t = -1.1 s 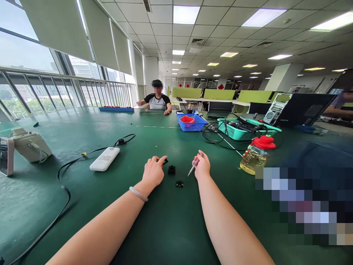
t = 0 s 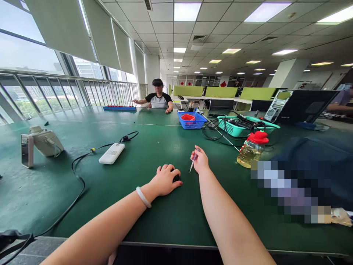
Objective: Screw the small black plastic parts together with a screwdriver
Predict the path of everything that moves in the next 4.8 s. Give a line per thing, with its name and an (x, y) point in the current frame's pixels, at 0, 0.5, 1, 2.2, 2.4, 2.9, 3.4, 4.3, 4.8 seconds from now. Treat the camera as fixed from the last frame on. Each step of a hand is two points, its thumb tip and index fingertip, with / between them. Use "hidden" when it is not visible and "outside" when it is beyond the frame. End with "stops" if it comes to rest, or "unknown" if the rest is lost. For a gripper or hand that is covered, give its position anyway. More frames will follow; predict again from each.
black plastic housing block: (173, 172) (140, 170) (109, 169) (109, 169) (109, 169) (109, 169) (112, 165) stops
small black plastic cover: hidden hidden (100, 163) (95, 172) (96, 170) (94, 173) hidden hidden hidden
left hand: (181, 183)/(179, 178) (116, 170)/(118, 167) (102, 164)/(105, 161) (101, 168)/(99, 163) (99, 171)/(100, 165) (100, 169)/(97, 161) (116, 164)/(116, 154) (115, 166)/(113, 160) (116, 166)/(116, 162)
right hand: (194, 147)/(196, 147) (194, 150)/(195, 148) (190, 153)/(191, 150) (186, 156)/(187, 151) stops

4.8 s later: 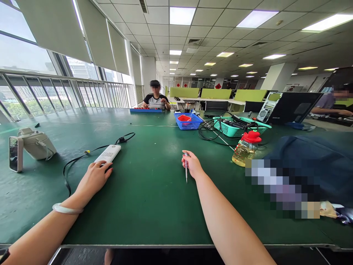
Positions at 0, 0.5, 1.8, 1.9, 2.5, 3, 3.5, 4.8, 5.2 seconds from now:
small silver screwdriver: (186, 169) (186, 169) (192, 160) (190, 163) (184, 175) (188, 168) (191, 163) (193, 159) (195, 158)
black plastic housing block: (108, 169) (105, 170) (174, 166) (175, 166) (175, 166) (174, 166) (174, 166) (176, 167) (177, 168)
left hand: (111, 168)/(112, 163) (110, 167)/(109, 164) (177, 170)/(177, 161) (178, 169)/(178, 163) (177, 168)/(178, 164) (177, 168)/(178, 164) (178, 168)/(178, 163) (178, 171)/(179, 163) (178, 171)/(180, 164)
right hand: (182, 156)/(182, 152) (182, 155)/(183, 152) (192, 152)/(190, 161) (186, 159)/(186, 166) (177, 173)/(182, 178) (181, 165)/(184, 174) (187, 157)/(187, 167) (191, 152)/(190, 163) (194, 149)/(192, 161)

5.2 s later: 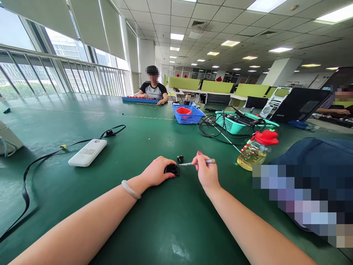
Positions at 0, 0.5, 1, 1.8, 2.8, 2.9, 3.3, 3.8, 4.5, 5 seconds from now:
small silver screwdriver: (196, 163) (192, 164) (193, 170) (186, 176) (190, 166) (196, 162) (194, 157) (196, 159) (203, 157) (203, 157)
black plastic housing block: (173, 170) (173, 171) (173, 171) (172, 170) (175, 169) (176, 169) (174, 170) (176, 171) (178, 173) (166, 185)
left hand: (174, 176)/(176, 166) (174, 176)/(177, 166) (175, 177)/(177, 166) (173, 176)/(178, 164) (174, 173)/(179, 163) (174, 170)/(181, 163) (162, 163)/(171, 156) (177, 174)/(181, 167) (181, 179)/(186, 165) (166, 187)/(171, 185)
right hand: (197, 151)/(193, 166) (188, 155)/(187, 169) (186, 162)/(189, 176) (179, 172)/(182, 183) (185, 160)/(185, 171) (196, 152)/(192, 165) (193, 152)/(190, 157) (194, 152)/(190, 160) (210, 147)/(204, 157) (209, 148)/(203, 157)

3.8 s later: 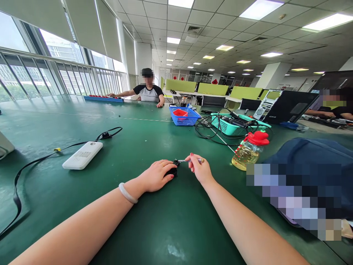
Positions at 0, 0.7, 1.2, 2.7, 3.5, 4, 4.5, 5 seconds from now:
small silver screwdriver: (191, 160) (198, 158) (199, 158) (196, 159) (195, 159) stops
black plastic housing block: (172, 172) (174, 174) (162, 187) (67, 187) (69, 187) stops
left hand: (173, 175)/(177, 168) (177, 180)/(182, 167) (163, 189)/(167, 187) unknown
right hand: (190, 153)/(186, 162) (205, 148)/(199, 158) (204, 149)/(199, 158) (201, 150)/(196, 158) (198, 151)/(195, 158) (197, 151)/(193, 159) stops

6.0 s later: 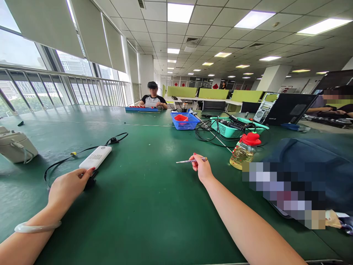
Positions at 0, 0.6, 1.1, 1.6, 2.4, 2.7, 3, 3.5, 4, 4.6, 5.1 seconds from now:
small silver screwdriver: (192, 160) (191, 161) (191, 161) (191, 161) (190, 161) (191, 161) (190, 161) (190, 161) (189, 158) (178, 166) (174, 186)
black plastic housing block: (90, 183) (94, 182) (94, 182) (94, 182) (98, 178) (97, 178) (96, 178) (106, 177) (169, 167) (165, 166) (166, 167)
left hand: (93, 168)/(88, 173) (101, 176)/(103, 171) (89, 175)/(87, 179) (92, 170)/(87, 175) (103, 176)/(102, 176) (101, 177)/(99, 177) (101, 176)/(98, 175) (114, 178)/(110, 178) (172, 171)/(171, 169) (167, 169)/(169, 163) (166, 170)/(169, 162)
right hand: (193, 153)/(190, 161) (193, 153)/(190, 161) (192, 153)/(189, 161) (192, 154)/(189, 162) (191, 154)/(189, 162) (192, 154)/(189, 161) (191, 153)/(189, 162) (191, 153)/(189, 162) (189, 154)/(187, 158) (176, 167)/(174, 167) (162, 191)/(170, 185)

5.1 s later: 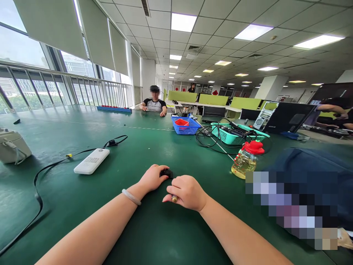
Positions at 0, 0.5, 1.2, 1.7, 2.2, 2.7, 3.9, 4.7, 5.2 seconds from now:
small silver screwdriver: (174, 196) (171, 195) (167, 197) (167, 195) (167, 194) (170, 190) (182, 175) (185, 173) (186, 169)
small black plastic insert with metal contacts: hidden hidden hidden hidden hidden hidden hidden (173, 169) (176, 160)
right hand: (162, 201)/(170, 194) (161, 201)/(171, 199) (158, 201)/(167, 200) (159, 198)/(167, 198) (161, 198)/(165, 194) (162, 188)/(169, 193) (177, 170)/(177, 181) (179, 170)/(179, 176) (185, 163)/(180, 170)

